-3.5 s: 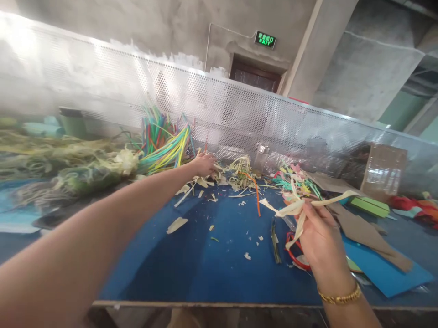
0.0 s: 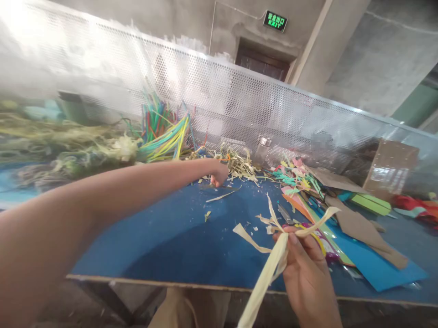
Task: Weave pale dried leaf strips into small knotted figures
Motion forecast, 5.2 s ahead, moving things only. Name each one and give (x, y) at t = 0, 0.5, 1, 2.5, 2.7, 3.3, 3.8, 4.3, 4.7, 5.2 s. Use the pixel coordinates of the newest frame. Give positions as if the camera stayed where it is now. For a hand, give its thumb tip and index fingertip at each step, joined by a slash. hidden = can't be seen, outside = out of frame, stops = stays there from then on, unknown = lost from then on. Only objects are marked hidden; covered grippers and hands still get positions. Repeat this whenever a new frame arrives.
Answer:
pale knotted leaf strip figure: (283, 237) (289, 245) (281, 244) (216, 163) (215, 173) (217, 175) stops
pile of dried leaf scraps: (235, 168) (228, 168) (204, 167) stops
left hand: (218, 185)/(219, 184) (218, 164)/(222, 161) (201, 217)/(207, 220) (208, 167)/(203, 171) (203, 169)/(203, 167) (210, 179)/(209, 181) (209, 184)/(207, 186) (208, 185)/(205, 186) (206, 180)/(205, 179) (209, 183)/(207, 177)
right hand: (289, 237)/(289, 230) (295, 244)/(294, 237) (289, 246)/(291, 236) (216, 165)/(219, 164) (218, 173)/(219, 171) (223, 173)/(222, 171) stops

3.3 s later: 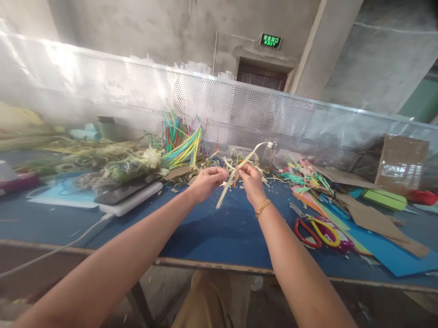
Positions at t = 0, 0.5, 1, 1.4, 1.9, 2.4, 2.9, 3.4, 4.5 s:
pale knotted leaf strip figure: (234, 172) (236, 172) (234, 173) (234, 173) (233, 173) (232, 173) (228, 173) (226, 174) (221, 172)
right hand: (238, 171)/(237, 169) (240, 171)/(238, 168) (238, 172)/(237, 169) (238, 172)/(237, 170) (237, 172)/(237, 170) (236, 172)/(236, 170) (230, 173)/(232, 172) (228, 177)/(228, 175) (224, 179)/(225, 178)

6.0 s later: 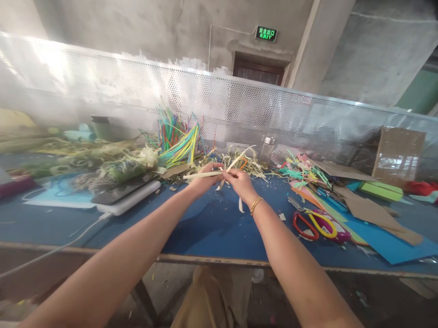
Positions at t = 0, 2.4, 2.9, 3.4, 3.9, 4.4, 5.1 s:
pale knotted leaf strip figure: (225, 172) (244, 165) (244, 162) (244, 162) (235, 163) (230, 168) (226, 169)
black smartphone: hidden (149, 100) (172, 156) stops
left hand: (227, 177)/(224, 167) (150, 105)/(139, 102) (176, 147)/(173, 147) (224, 165)/(226, 164) (230, 164)/(233, 162) (229, 172)/(232, 167) (226, 171)/(226, 172)
right hand: (223, 174)/(221, 175) (248, 163)/(244, 171) (248, 160)/(241, 167) (248, 160)/(243, 167) (238, 163)/(236, 167) (232, 169)/(233, 168) (233, 169)/(235, 170)

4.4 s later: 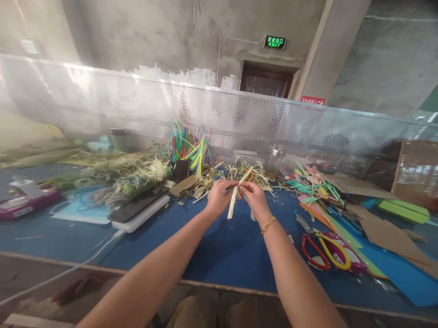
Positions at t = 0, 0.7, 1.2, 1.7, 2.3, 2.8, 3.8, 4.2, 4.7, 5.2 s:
left hand: (236, 190)/(239, 185) (232, 189)/(233, 189) (235, 191)/(233, 189) (235, 186)/(231, 187) (235, 189)/(234, 191) (236, 191)/(235, 191) (235, 189)/(232, 187) (239, 200)/(240, 188) (237, 189)/(235, 188) (238, 190)/(236, 189)
right hand: (239, 188)/(240, 186) (240, 187)/(241, 188) (236, 191)/(236, 191) (237, 191)/(234, 193) (237, 190)/(234, 190) (237, 189)/(236, 192) (236, 190)/(234, 189) (241, 186)/(242, 186) (238, 188)/(238, 189) (239, 189)/(239, 189)

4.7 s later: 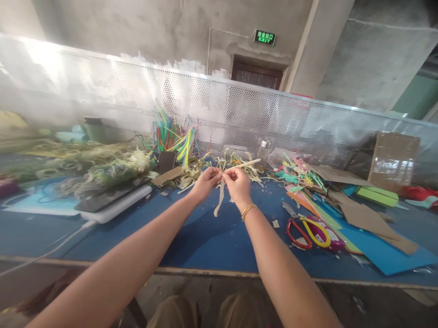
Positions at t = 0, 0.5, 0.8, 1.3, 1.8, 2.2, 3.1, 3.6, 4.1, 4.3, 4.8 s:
pale knotted leaf strip figure: (223, 174) (223, 173) (223, 173) (221, 173) (219, 172) (223, 168) (224, 165) (230, 172) stops
right hand: (224, 175)/(224, 176) (225, 176)/(225, 176) (224, 175)/(224, 176) (224, 176)/(219, 176) (221, 176)/(217, 174) (221, 174)/(222, 177) (230, 167)/(228, 171) (241, 166)/(238, 180) unknown

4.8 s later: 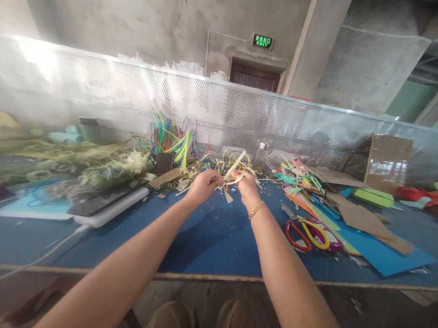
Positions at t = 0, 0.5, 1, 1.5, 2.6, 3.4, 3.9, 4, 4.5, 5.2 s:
left hand: (222, 181)/(222, 183) (224, 181)/(224, 181) (220, 176)/(218, 180) (217, 176)/(212, 181) (223, 183)/(221, 181) (217, 177)/(216, 178) (217, 180)/(216, 183) (219, 180)/(217, 184) (219, 179)/(214, 182) (222, 184)/(218, 185)
right hand: (231, 169)/(229, 174) (225, 175)/(226, 180) (225, 175)/(224, 175) (221, 177)/(219, 177) (221, 178)/(227, 187) (221, 176)/(222, 176) (221, 180)/(220, 178) (220, 180)/(218, 178) (219, 182)/(220, 187) (220, 178)/(220, 180)

